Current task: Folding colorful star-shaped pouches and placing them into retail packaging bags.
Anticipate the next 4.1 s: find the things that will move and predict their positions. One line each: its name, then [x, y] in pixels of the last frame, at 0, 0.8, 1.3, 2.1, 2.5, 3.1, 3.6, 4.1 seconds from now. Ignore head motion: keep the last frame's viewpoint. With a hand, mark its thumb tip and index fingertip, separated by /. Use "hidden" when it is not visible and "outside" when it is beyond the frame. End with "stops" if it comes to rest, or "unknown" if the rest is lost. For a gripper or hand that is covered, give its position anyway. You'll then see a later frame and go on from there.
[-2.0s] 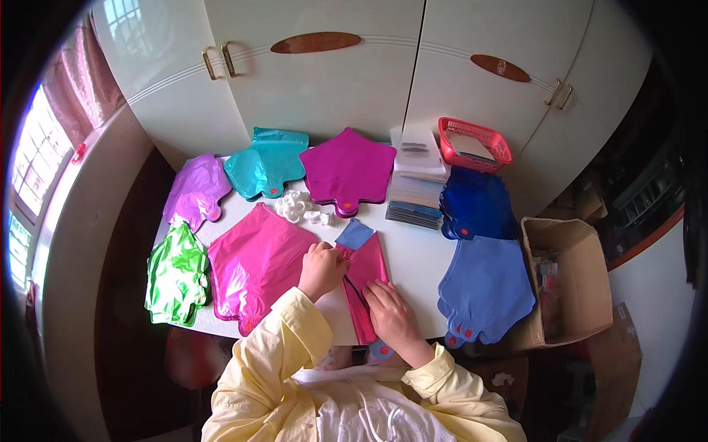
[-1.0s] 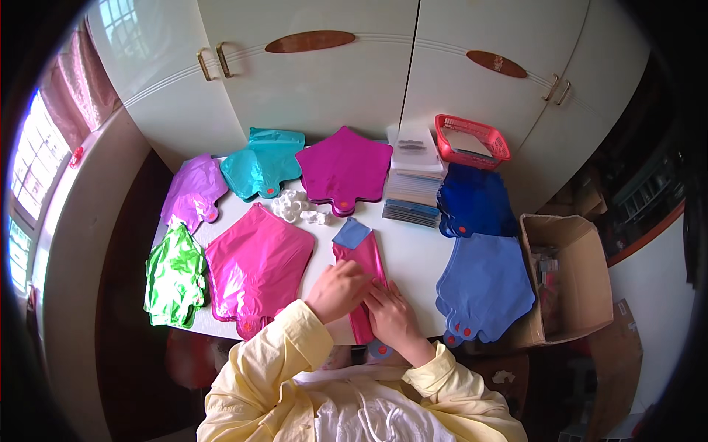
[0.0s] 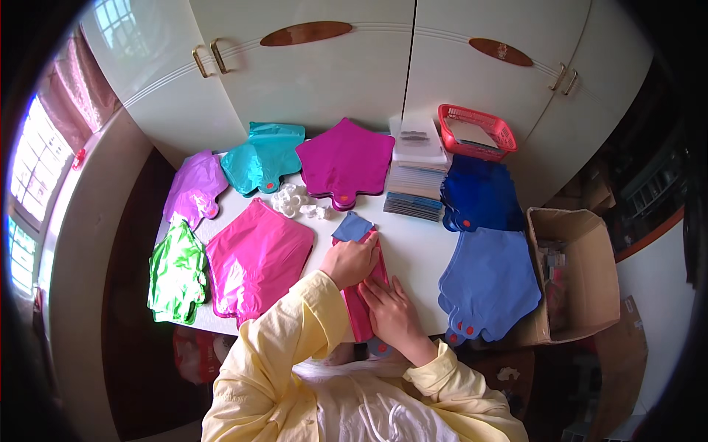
left hand: [376, 250]/[372, 232] [356, 264]/[326, 220] [352, 285]/[340, 280] [353, 278]/[340, 273] [352, 278]/[339, 274] [352, 281]/[336, 279] [350, 282]/[343, 274] [357, 277]/[345, 273]
right hand: [373, 306]/[363, 286] [369, 308]/[364, 286] [368, 310]/[362, 293] [373, 301]/[368, 290] [373, 297]/[374, 280] [376, 296]/[379, 275] [375, 295]/[378, 276] [374, 295]/[370, 276]

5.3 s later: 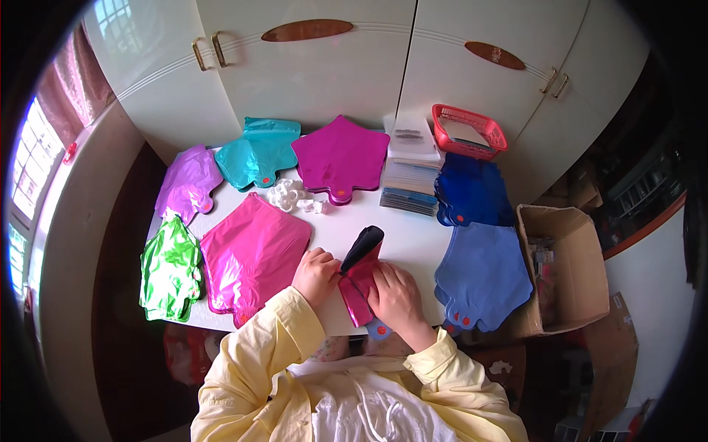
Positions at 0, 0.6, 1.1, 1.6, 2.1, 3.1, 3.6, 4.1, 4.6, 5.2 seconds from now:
pink and blue foil star pouch bundle: [360, 275] [359, 268] [353, 265] stops
left hand: [339, 276]/[335, 272] [343, 272]/[336, 265] [335, 333]/[344, 307] [345, 339]/[356, 312] [339, 283]/[333, 250] [362, 313]/[349, 265] [337, 254]/[325, 230] [342, 249]/[324, 236] [344, 270]/[330, 267] [342, 274]/[330, 269]
right hand: [374, 287]/[376, 267] [356, 300]/[356, 279] stops

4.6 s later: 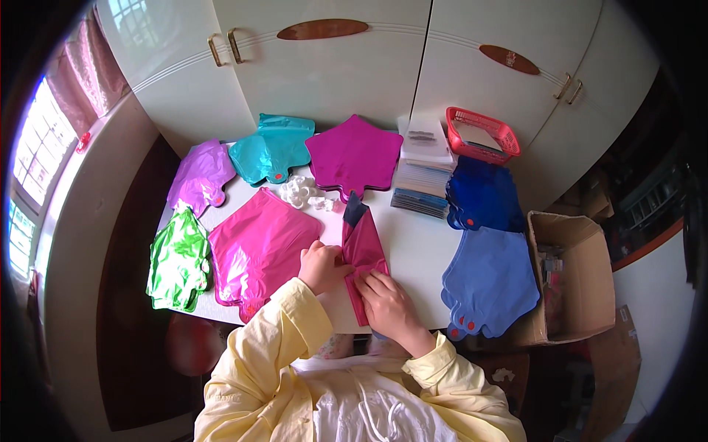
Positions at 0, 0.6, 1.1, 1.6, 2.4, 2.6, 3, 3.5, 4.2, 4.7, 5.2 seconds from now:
pink and blue foil star pouch bundle: [364, 263] [364, 261] [366, 265] [368, 276] [367, 278] [368, 285] [365, 267] [364, 260] [368, 282] [375, 293] [376, 297]
left hand: [352, 269]/[339, 265] [350, 273]/[338, 267] [351, 275]/[342, 268] [347, 277]/[351, 270] [350, 277]/[357, 269] [352, 279]/[363, 269] [356, 270]/[354, 257] [358, 267]/[350, 255] [352, 276]/[358, 268] [348, 283]/[362, 270] [347, 289]/[362, 272]
right hand: [368, 298]/[359, 280] [367, 298]/[360, 277] [369, 297]/[366, 276] [370, 298]/[366, 275] [370, 296]/[367, 273] [370, 297]/[371, 275] [370, 298]/[375, 274] [370, 298]/[376, 273] [369, 299]/[375, 275] [367, 309]/[371, 285] [370, 315]/[372, 284]

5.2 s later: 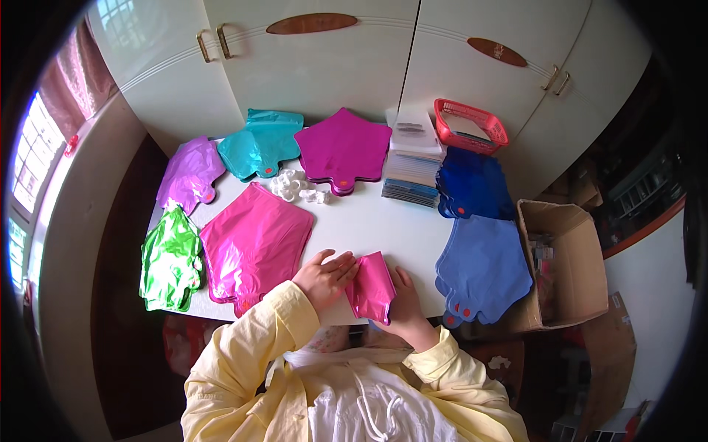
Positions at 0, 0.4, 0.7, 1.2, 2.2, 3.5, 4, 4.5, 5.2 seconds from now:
pink and blue foil star pouch bundle: [371, 287] [370, 289] [370, 289] [371, 291] [372, 298] [362, 304] [363, 302] [362, 296] [364, 278]
left hand: [341, 281]/[355, 263] [339, 286]/[356, 265] [340, 285]/[356, 267] [336, 284]/[349, 275] [335, 303]/[348, 281] [338, 310]/[338, 308] [336, 308]/[335, 308] [337, 303]/[335, 303] [342, 269]/[341, 268]
right hand: [365, 306]/[365, 275] [381, 299]/[374, 271] [378, 300]/[376, 268] [396, 294]/[382, 284] [385, 278]/[368, 269] [382, 300]/[383, 303] [388, 292]/[382, 290] [382, 292]/[384, 290] [379, 261]/[386, 267]

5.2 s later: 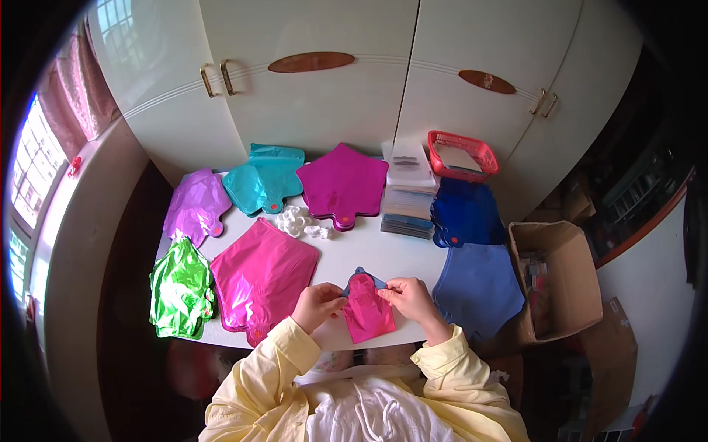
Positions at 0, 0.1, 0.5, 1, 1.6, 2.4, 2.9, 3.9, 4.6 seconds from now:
left hand: [346, 299]/[345, 298] [346, 299]/[342, 294] [350, 298]/[345, 292] [347, 299]/[343, 295] [341, 321]/[345, 312] [341, 319]/[344, 310] [342, 322]/[341, 310] [370, 357]/[358, 307] [391, 263]/[396, 236]
right hand: [380, 291]/[386, 296] [377, 289]/[382, 294] [371, 290]/[377, 285] [374, 291]/[375, 287] [381, 292]/[379, 292] [374, 304]/[370, 298] [377, 304]/[371, 300] [366, 323]/[365, 293] [362, 342]/[369, 303]

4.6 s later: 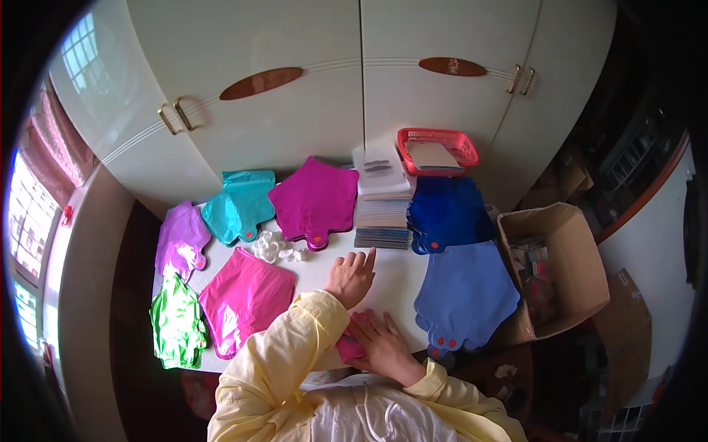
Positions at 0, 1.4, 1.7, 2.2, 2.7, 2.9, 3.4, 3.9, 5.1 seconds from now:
pink and blue foil star pouch bundle: [355, 336] [357, 337] [358, 337] [359, 343] [371, 354] [370, 327] [348, 309] [351, 328] [346, 330]
cardboard packaging card: hidden hidden hidden [381, 246] [365, 279] [340, 303] [332, 307] [348, 325] [349, 326]
left hand: [371, 275]/[373, 248] [371, 277]/[355, 249] [371, 279]/[358, 256] [378, 258]/[378, 257] [348, 311]/[349, 305] [324, 345]/[328, 336] [322, 355]/[330, 343] [323, 364]/[329, 354] [346, 378]/[347, 351]
right hand: [349, 359]/[351, 320] [352, 360]/[353, 321] [352, 360]/[353, 322] [356, 366]/[356, 329] [376, 360]/[371, 346] [374, 327]/[375, 320] [348, 309]/[346, 306] [350, 328]/[347, 306] [346, 319]/[336, 302]

